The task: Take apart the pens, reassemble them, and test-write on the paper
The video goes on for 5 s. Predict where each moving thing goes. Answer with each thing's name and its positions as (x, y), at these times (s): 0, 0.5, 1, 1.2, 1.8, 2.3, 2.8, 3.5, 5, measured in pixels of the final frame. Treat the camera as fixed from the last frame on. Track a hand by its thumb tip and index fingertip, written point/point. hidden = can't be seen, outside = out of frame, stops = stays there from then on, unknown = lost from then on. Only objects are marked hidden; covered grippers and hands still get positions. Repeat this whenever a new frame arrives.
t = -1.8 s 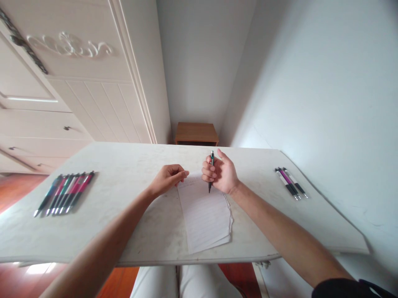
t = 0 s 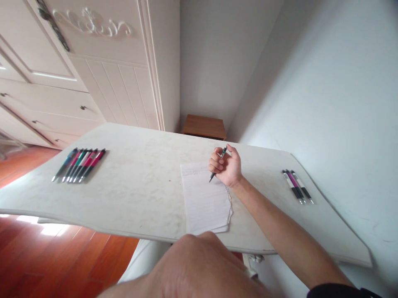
right hand: (225, 143)/(220, 152) (226, 144)/(220, 152) (230, 144)/(225, 149) (231, 144)/(227, 148) (233, 143)/(226, 147) (232, 144)/(227, 148) (229, 140)/(224, 147) (227, 142)/(217, 149) (203, 170)/(204, 170)

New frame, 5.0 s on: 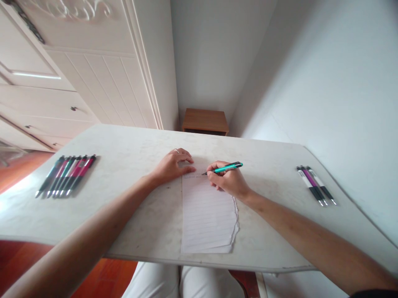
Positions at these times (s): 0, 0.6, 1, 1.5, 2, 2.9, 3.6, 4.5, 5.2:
green pen with black grip: (224, 169) (223, 171) (226, 167) (224, 170) (225, 168) (225, 168) (226, 168) (226, 168) (236, 158)
right hand: (207, 174)/(208, 174) (208, 176)/(207, 176) (210, 173)/(209, 173) (208, 175)/(209, 176) (210, 174)/(209, 174) (210, 173)/(210, 175) (211, 174)/(210, 175) (212, 173)/(211, 174) (223, 163)/(220, 157)

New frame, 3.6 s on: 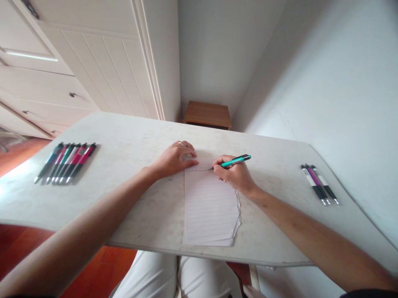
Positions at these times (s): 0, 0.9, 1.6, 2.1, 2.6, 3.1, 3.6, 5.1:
green pen with black grip: (232, 162) (233, 162) (245, 151) (243, 154) (244, 153) (258, 145) (298, 172) (292, 175)
left hand: (198, 162)/(196, 159) (198, 162)/(196, 158) (196, 160)/(196, 158) (197, 160)/(196, 158) (197, 160)/(195, 158) (197, 159)/(194, 157) (196, 159)/(193, 157) (142, 144)/(147, 146)
right hand: (214, 168)/(213, 169) (215, 167)/(214, 168) (228, 157)/(225, 150) (256, 134)/(246, 163) (258, 130)/(234, 150) (243, 146)/(254, 152) (283, 170)/(290, 167) (226, 163)/(223, 165)

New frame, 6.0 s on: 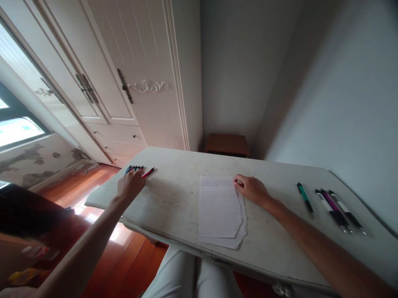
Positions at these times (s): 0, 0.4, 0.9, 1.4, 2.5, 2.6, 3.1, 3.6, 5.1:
pink pen with black grip: (146, 175) (156, 172) (215, 178) (214, 171) (215, 167) (218, 167) (221, 168) (226, 167) (222, 169)
left hand: (144, 177)/(146, 175) (157, 174)/(158, 170) (218, 179)/(215, 176) (215, 170)/(213, 169) (214, 167)/(214, 168) (213, 164)/(213, 166) (212, 164)/(213, 161) (215, 165)/(216, 165) (210, 160)/(208, 172)
right hand: (237, 183)/(235, 184) (236, 183)/(234, 184) (235, 182)/(235, 184) (235, 180)/(236, 183) (226, 172)/(226, 181) (229, 169)/(229, 180) (234, 166)/(236, 180) (242, 162)/(245, 178) (238, 166)/(240, 179)

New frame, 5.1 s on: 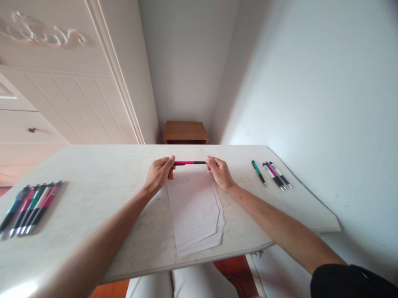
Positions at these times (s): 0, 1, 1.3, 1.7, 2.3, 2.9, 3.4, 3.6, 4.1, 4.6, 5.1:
left hand: (175, 156)/(174, 170) (180, 160)/(178, 166) (181, 161)/(180, 162) (182, 161)/(179, 170) (182, 165)/(180, 161) (182, 165)/(178, 154) (177, 159)/(178, 172) (182, 164)/(178, 156) (176, 158)/(176, 170) stops
right hand: (207, 157)/(210, 170) (209, 155)/(212, 168) (209, 155)/(212, 168) (209, 155)/(212, 168) (210, 154)/(212, 168) (210, 154)/(212, 168) (210, 154)/(212, 168) (210, 155)/(212, 168) (210, 155)/(212, 168) (214, 154)/(216, 157) (216, 163)/(209, 164)

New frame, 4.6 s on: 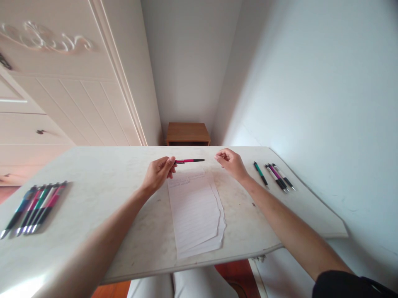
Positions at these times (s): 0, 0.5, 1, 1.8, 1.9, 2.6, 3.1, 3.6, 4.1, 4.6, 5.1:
pink pen with black grip: (188, 161) (188, 162) (189, 162) (193, 166) stops
left hand: (175, 157)/(175, 169) (176, 158)/(175, 170) (176, 158)/(176, 170) (179, 162)/(178, 174) (180, 163)/(179, 173) (179, 165)/(180, 170) (185, 170)/(182, 163) (184, 168)/(178, 156) (179, 163)/(178, 156) (178, 163)/(178, 157) (179, 164)/(178, 174)
right hand: (215, 156)/(217, 158) (218, 164)/(210, 165) (218, 156)/(213, 155) (204, 168)/(203, 173) stops

